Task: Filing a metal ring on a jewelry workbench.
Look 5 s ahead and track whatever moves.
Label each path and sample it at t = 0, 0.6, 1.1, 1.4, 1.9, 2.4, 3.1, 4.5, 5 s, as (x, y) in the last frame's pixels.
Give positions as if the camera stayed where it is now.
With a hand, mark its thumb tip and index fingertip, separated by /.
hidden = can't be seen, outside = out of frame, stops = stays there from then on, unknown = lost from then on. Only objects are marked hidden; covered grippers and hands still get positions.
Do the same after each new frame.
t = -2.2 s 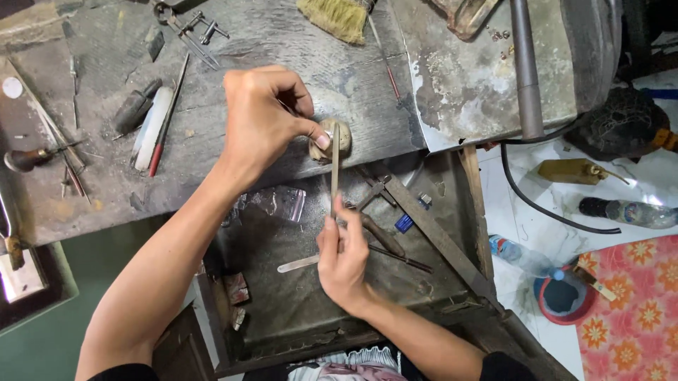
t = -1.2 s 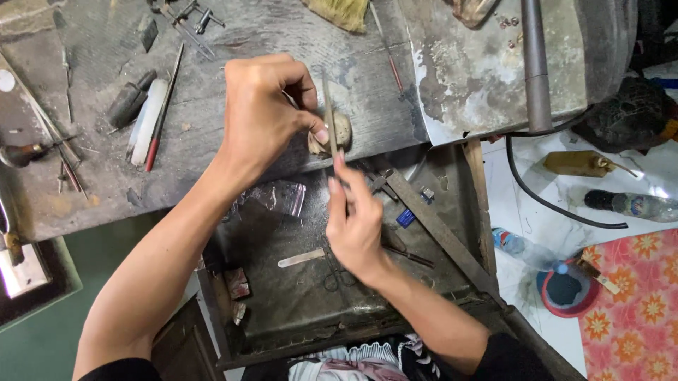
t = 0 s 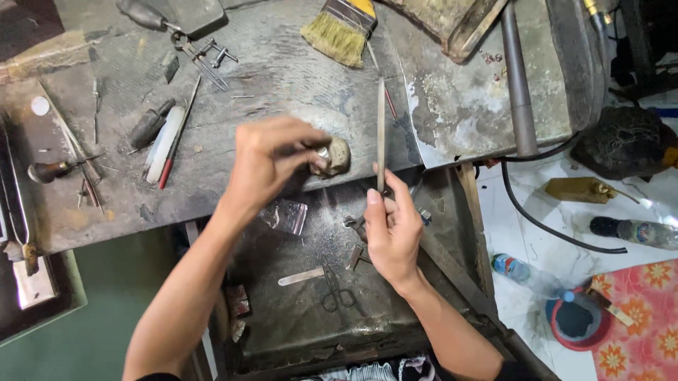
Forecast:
silver metal ring: (323, 155) (344, 203) (350, 209) (349, 209) (350, 209) (343, 203) (332, 146) (333, 155) (334, 156)
long flat metal hand file: (381, 162) (395, 178) (390, 198) (385, 201) (383, 204) (383, 190) (363, 190) (342, 216) (344, 185)
left hand: (332, 158)/(326, 143) (351, 213)/(337, 203) (351, 218)/(345, 201) (354, 224)/(346, 198) (354, 225)/(346, 214) (347, 213)/(345, 203) (332, 157)/(330, 135) (328, 154)/(318, 150) (333, 160)/(322, 141)
right hand: (374, 197)/(374, 168) (370, 206)/(364, 197) (356, 216)/(362, 206) (349, 217)/(357, 209) (351, 216)/(355, 213) (358, 212)/(360, 194) (366, 233)/(369, 204) (336, 246)/(341, 218) (342, 218)/(339, 196)

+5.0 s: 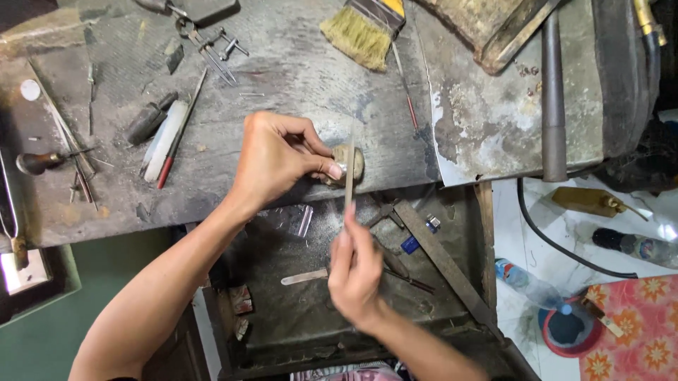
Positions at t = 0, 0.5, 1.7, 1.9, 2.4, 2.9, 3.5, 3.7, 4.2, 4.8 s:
silver metal ring: (341, 168) (340, 170) (341, 168) (340, 168) (341, 170) (342, 167) (343, 171) (340, 172) (350, 184) (348, 204)
long flat metal hand file: (349, 198) (350, 177) (344, 232) (350, 171) (351, 172) (352, 173) (354, 229) (358, 186) (406, 177) (381, 189)
left hand: (340, 173)/(330, 152) (339, 174)/(331, 154) (339, 161)/(329, 158) (351, 173)/(332, 158) (344, 168)/(328, 162) (336, 166)/(317, 156) (337, 165)/(330, 168) (336, 165)/(336, 164) (351, 186)/(347, 178) (362, 217)/(344, 207)
right hand: (345, 232)/(343, 209) (351, 214)/(343, 195) (335, 265)/(341, 237) (361, 207)/(350, 179) (360, 207)/(352, 176) (351, 217)/(354, 182) (353, 263)/(352, 231) (368, 220)/(357, 185) (384, 206)/(384, 198) (380, 224)/(371, 203)

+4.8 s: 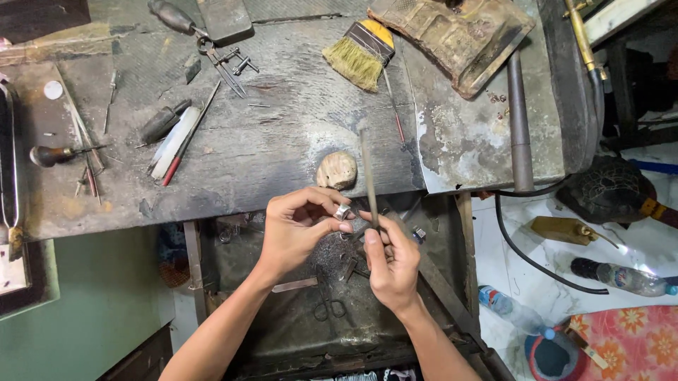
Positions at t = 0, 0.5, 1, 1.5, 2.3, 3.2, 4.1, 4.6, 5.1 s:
silver metal ring: (343, 212) (338, 185) (340, 179) (339, 185) (342, 181) (338, 182) stops
long flat metal hand file: (372, 201) (355, 220) (341, 241) (348, 206) (345, 228) (345, 176) (345, 200) (346, 211) (341, 225)
left hand: (355, 224)/(340, 215) (339, 192)/(334, 175) (335, 188)/(333, 180) (335, 194)/(333, 183) (339, 186)/(336, 182) (338, 189)/(337, 176) (335, 183)/(328, 177) (339, 192)/(332, 173) (339, 194)/(330, 173)
right hand: (370, 232)/(363, 214) (356, 253)/(363, 222) (331, 273)/(341, 245) (337, 238)/(337, 217) (334, 258)/(338, 232) (356, 202)/(347, 177) (350, 232)/(352, 199) (351, 241)/(350, 212) (341, 240)/(334, 228)

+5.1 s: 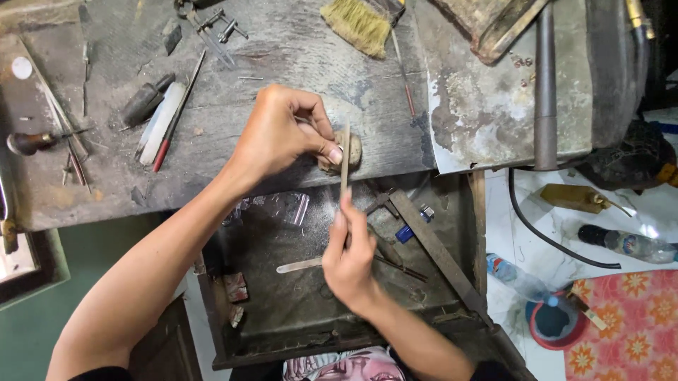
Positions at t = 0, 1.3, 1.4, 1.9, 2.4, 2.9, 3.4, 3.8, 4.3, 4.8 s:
long flat metal hand file: (343, 196) (347, 173) (338, 218) (349, 171) (338, 198) (342, 206) (345, 203) (340, 216) (344, 223) (351, 214)
left hand: (340, 161)/(331, 137) (344, 154)/(330, 132) (342, 155)/(332, 132) (338, 155)/(339, 139) (334, 152)/(334, 142) (338, 156)/(336, 144) stops
right hand: (343, 212)/(335, 199) (342, 208)/(340, 182) (332, 244)/(331, 220) (350, 204)/(348, 177) (326, 220)/(331, 194) (329, 230)/(339, 203) (338, 225)/(337, 205) (334, 243)/(336, 222) (334, 251)/(343, 225) (344, 246)/(350, 220)

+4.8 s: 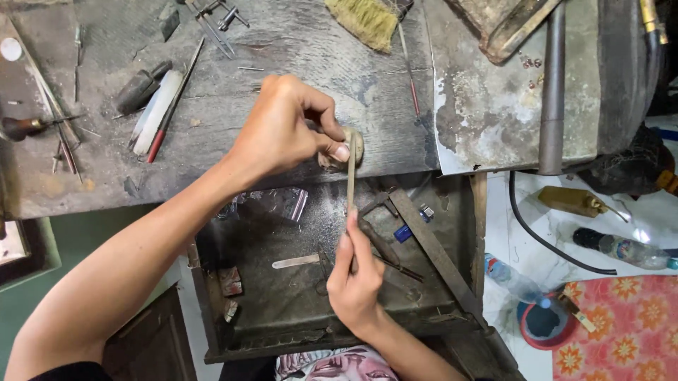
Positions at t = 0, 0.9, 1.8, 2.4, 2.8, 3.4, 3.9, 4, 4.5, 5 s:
long flat metal hand file: (351, 207) (355, 175) (351, 154) (363, 171) (338, 117) (343, 127) (343, 138) (340, 132) (339, 132) (349, 155)
left hand: (342, 148)/(340, 139) (347, 161)/(347, 143) (346, 154)/(337, 137) (344, 156)/(333, 139) (343, 153)/(331, 140) (341, 151)/(329, 140) (342, 152)/(330, 139) (341, 151)/(331, 138) (341, 150)/(335, 143) (344, 155)/(333, 141)
right hand: (343, 240)/(350, 214) (357, 211)/(358, 179) (354, 194)/(353, 160) (358, 207)/(367, 174) (353, 168)/(344, 126) (357, 167)/(346, 126) (361, 176)/(347, 137) (357, 174)/(348, 130) (357, 177)/(343, 129) (358, 194)/(355, 160)

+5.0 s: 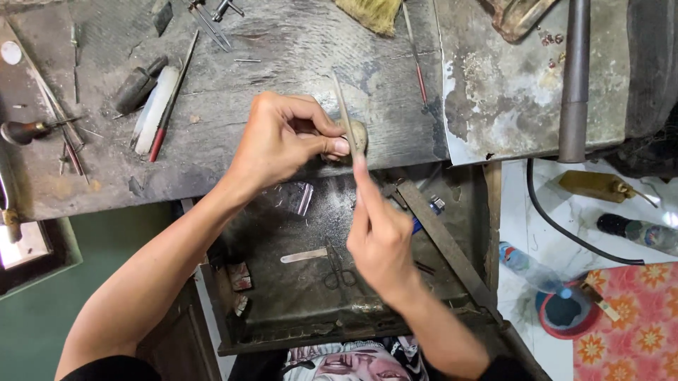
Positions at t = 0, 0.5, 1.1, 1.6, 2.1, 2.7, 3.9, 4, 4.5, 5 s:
silver metal ring: (344, 143) (346, 143) (346, 142) (342, 142) (342, 141) (344, 137) (376, 204) (370, 205) (358, 207) (364, 204)
long flat metal hand file: (353, 149) (363, 204) (360, 189) (358, 205) (362, 213) (366, 198) (413, 134) stops
left hand: (348, 149)/(337, 135) (354, 156)/(343, 141) (351, 153)/(338, 137) (347, 152)/(334, 138) (341, 145)/(334, 141) (349, 147)/(336, 134) (375, 214)/(373, 210) (369, 214)/(367, 212) (365, 208)/(354, 188) (364, 213)/(364, 198)
right hand: (362, 190)/(359, 154) (363, 227)/(362, 199) (365, 210)/(362, 180) (362, 229)/(360, 200) (366, 237)/(369, 211) (372, 225)/(369, 195) (369, 215)/(381, 211) (365, 213)/(373, 215) (362, 210)/(362, 202) (365, 214)/(360, 210)

